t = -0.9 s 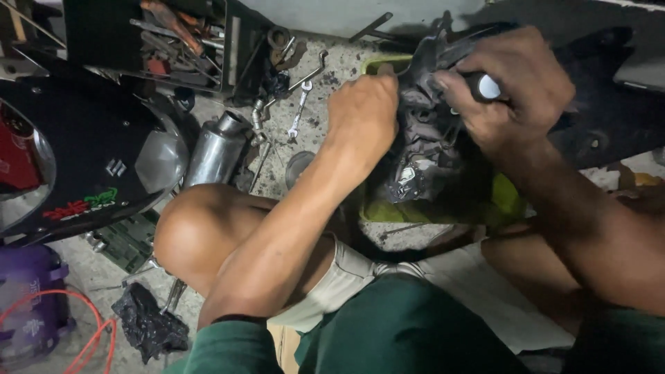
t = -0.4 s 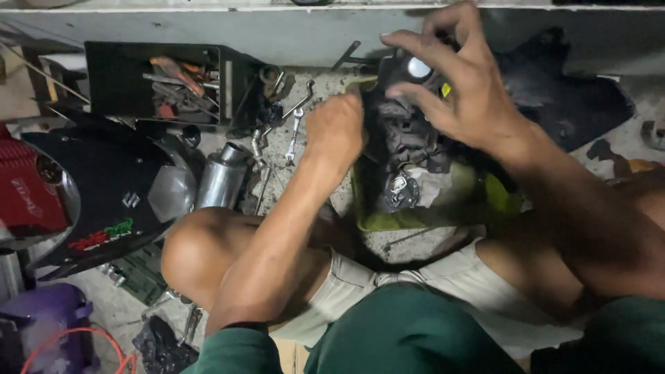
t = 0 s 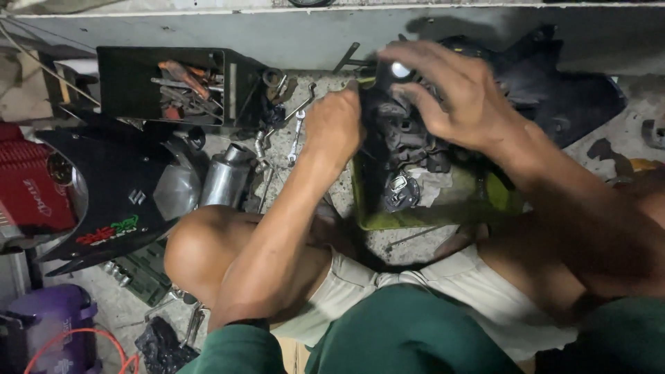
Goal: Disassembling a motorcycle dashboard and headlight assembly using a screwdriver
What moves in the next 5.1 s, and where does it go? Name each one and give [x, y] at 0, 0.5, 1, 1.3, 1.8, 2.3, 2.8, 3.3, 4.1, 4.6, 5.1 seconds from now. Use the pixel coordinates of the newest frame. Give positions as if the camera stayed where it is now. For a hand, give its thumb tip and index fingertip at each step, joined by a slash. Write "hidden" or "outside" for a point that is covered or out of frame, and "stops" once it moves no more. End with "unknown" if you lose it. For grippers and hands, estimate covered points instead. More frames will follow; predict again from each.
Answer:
black-handled screwdriver with silver cap: [398, 73] [389, 71] [381, 84] [373, 84] [375, 79] [375, 83] [367, 86] [373, 73] [368, 81] [369, 85] [370, 75]
left hand: [344, 117]/[346, 99] [351, 119]/[353, 80] [378, 106]/[387, 79] [372, 105]/[370, 66] [377, 102]/[371, 69] [377, 103]/[371, 72] [372, 98]/[362, 90] [383, 97]/[369, 83] [386, 96]/[370, 60] stops
right hand: [405, 90]/[387, 55] [384, 88]/[383, 50] [382, 102]/[369, 72] [378, 98]/[363, 70] [384, 94]/[364, 65] [373, 101]/[361, 73] [366, 106]/[348, 96] [369, 109]/[358, 87] [388, 88]/[362, 67] [379, 94]/[361, 73] [386, 85]/[366, 62]

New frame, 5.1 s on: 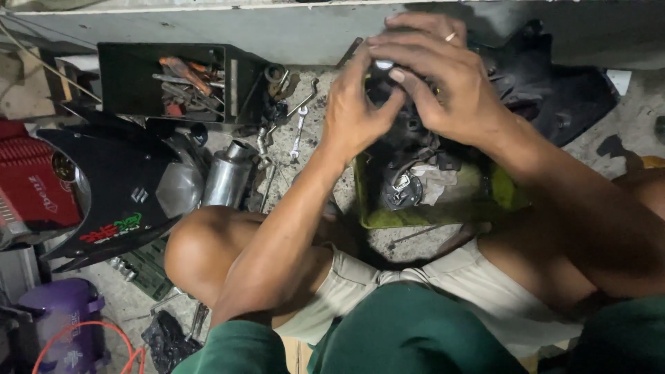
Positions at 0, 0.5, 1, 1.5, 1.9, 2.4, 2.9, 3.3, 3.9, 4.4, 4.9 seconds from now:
black-handled screwdriver with silver cap: [382, 69] [380, 77] [395, 75] [384, 75] [380, 57] [429, 45] [464, 23] [605, 4] outside outside [586, 107]
left hand: [394, 89]/[379, 52] [389, 96]/[383, 73] [396, 97]/[394, 63] [386, 96]/[384, 64] [387, 111]/[393, 103] [384, 91]/[384, 98] [394, 92]/[402, 62] outside [385, 25]/outside [476, 219]/[494, 205] [431, 191]/[426, 185]
right hand: [399, 79]/[379, 55] [391, 87]/[372, 62] [398, 85]/[386, 65] [387, 96]/[374, 64] [392, 91]/[371, 61] [415, 72]/[409, 51] [446, 50]/outside [618, 7]/[603, 6] [650, 95]/outside [654, 118]/outside [559, 103]/[647, 88]

